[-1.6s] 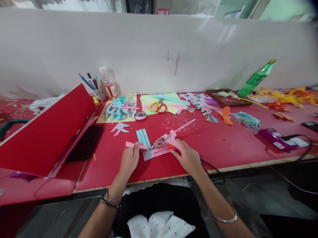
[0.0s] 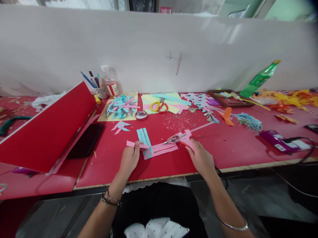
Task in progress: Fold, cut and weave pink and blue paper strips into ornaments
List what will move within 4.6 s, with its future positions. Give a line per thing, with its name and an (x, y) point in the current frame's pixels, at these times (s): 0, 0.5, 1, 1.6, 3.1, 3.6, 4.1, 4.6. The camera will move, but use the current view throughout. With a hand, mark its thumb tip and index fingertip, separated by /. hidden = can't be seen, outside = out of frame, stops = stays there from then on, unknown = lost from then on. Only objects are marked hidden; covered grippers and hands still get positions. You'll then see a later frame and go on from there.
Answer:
pink hot glue gun: (183, 138) (189, 137) (195, 135) (182, 137) (200, 129) stops
left hand: (139, 142)/(146, 145) (139, 142)/(146, 145) (139, 142)/(146, 145) (140, 142)/(146, 145) (140, 142)/(146, 145) (143, 144)/(147, 149) (145, 148)/(149, 149) (145, 148)/(148, 148)
right hand: (188, 146)/(189, 139) (195, 145)/(195, 138) (200, 144)/(202, 137) (182, 148)/(189, 138) (197, 137)/(203, 132) (152, 147)/(151, 135) (168, 137)/(165, 136) (172, 138)/(168, 137)

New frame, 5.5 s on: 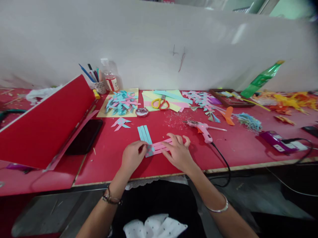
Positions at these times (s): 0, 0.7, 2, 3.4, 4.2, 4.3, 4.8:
woven pink and blue paper strips: (150, 148) (150, 148) (143, 137) hidden (142, 132) (143, 132) (144, 135)
left hand: (145, 146)/(149, 147) (145, 146)/(148, 146) (140, 139)/(145, 135) unknown
right hand: (163, 149)/(162, 143) (173, 145)/(170, 140) (161, 132)/(156, 128) (166, 117)/(165, 112) (156, 130)/(153, 123) (156, 128)/(154, 121) (159, 128)/(156, 126)

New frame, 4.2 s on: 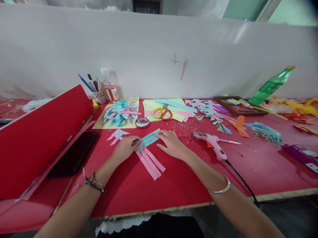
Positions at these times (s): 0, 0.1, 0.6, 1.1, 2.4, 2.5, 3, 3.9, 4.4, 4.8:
pink hot glue gun: (212, 139) (212, 139) (212, 139) (212, 139) (194, 116) (183, 119) (166, 136) (165, 136) (168, 135) (171, 132)
woven pink and blue paper strips: (142, 146) (143, 146) (144, 150) (146, 151) (145, 154) stops
left hand: (143, 141)/(142, 145) (143, 140)/(142, 145) (145, 146)/(144, 146) (147, 149)/(149, 149) (142, 156)/(142, 156) (141, 156)/(143, 156) stops
right hand: (157, 144)/(154, 136) (158, 141)/(155, 133) (161, 141)/(158, 138) (161, 135)/(159, 137) (188, 124)/(191, 121) (180, 130)/(184, 123) (168, 147)/(170, 135) (170, 145)/(169, 138) (173, 142)/(173, 137) (176, 140)/(177, 137)

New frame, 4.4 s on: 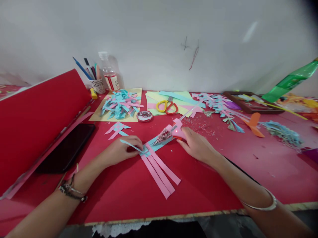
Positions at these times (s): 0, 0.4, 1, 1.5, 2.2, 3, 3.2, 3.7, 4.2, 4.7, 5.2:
pink hot glue gun: (173, 131) (177, 128) (183, 125) (188, 123) (193, 120) (207, 123) stops
right hand: (179, 139)/(179, 134) (182, 136)/(183, 133) (189, 133)/(188, 127) (194, 130)/(193, 126) (198, 128)/(198, 122) (187, 122)/(179, 114) (176, 132)/(165, 129) (157, 157)/(152, 147) (160, 154)/(157, 147) (166, 143)/(165, 140) (168, 141)/(165, 138)

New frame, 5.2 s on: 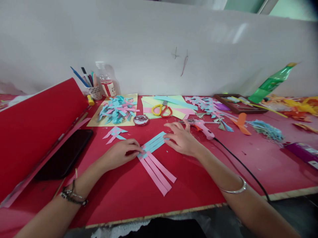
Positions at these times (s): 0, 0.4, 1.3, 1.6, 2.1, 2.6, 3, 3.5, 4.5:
left hand: (138, 152)/(144, 154) (139, 152)/(144, 154) (138, 152)/(144, 153) (138, 152)/(144, 153) (138, 152)/(143, 151) (138, 152)/(143, 153) (138, 152)/(143, 153) (139, 152)/(144, 153) (141, 148)/(134, 151)
right hand: (164, 142)/(161, 140) (158, 149)/(156, 146) (163, 144)/(160, 140) (165, 141)/(162, 136) (159, 149)/(152, 142) (154, 154)/(148, 148) (155, 155)/(149, 147) (155, 155)/(149, 148) (173, 131)/(170, 125)

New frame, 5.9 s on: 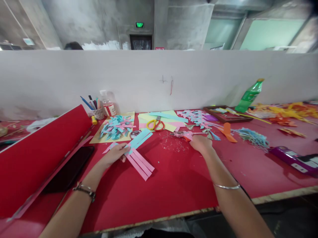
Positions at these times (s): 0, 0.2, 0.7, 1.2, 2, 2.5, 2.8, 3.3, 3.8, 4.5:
woven pink and blue paper strips: (130, 149) (131, 151) (131, 150) (132, 151) (131, 149) (128, 143) (129, 143) (129, 143) (129, 143) (130, 145)
yellow and red handled scissors: (157, 123) (157, 123) (157, 123) (153, 125) (165, 112) (171, 133) (169, 145) (167, 150) (166, 151) (165, 153)
left hand: (132, 147)/(126, 152) (133, 149)/(127, 152) (133, 150)/(128, 153) (134, 150)/(128, 153) (132, 148)/(130, 151) (128, 142)/(129, 142) (129, 141)/(130, 143) (128, 141)/(129, 144) (129, 143)/(130, 146) (130, 143)/(131, 148)

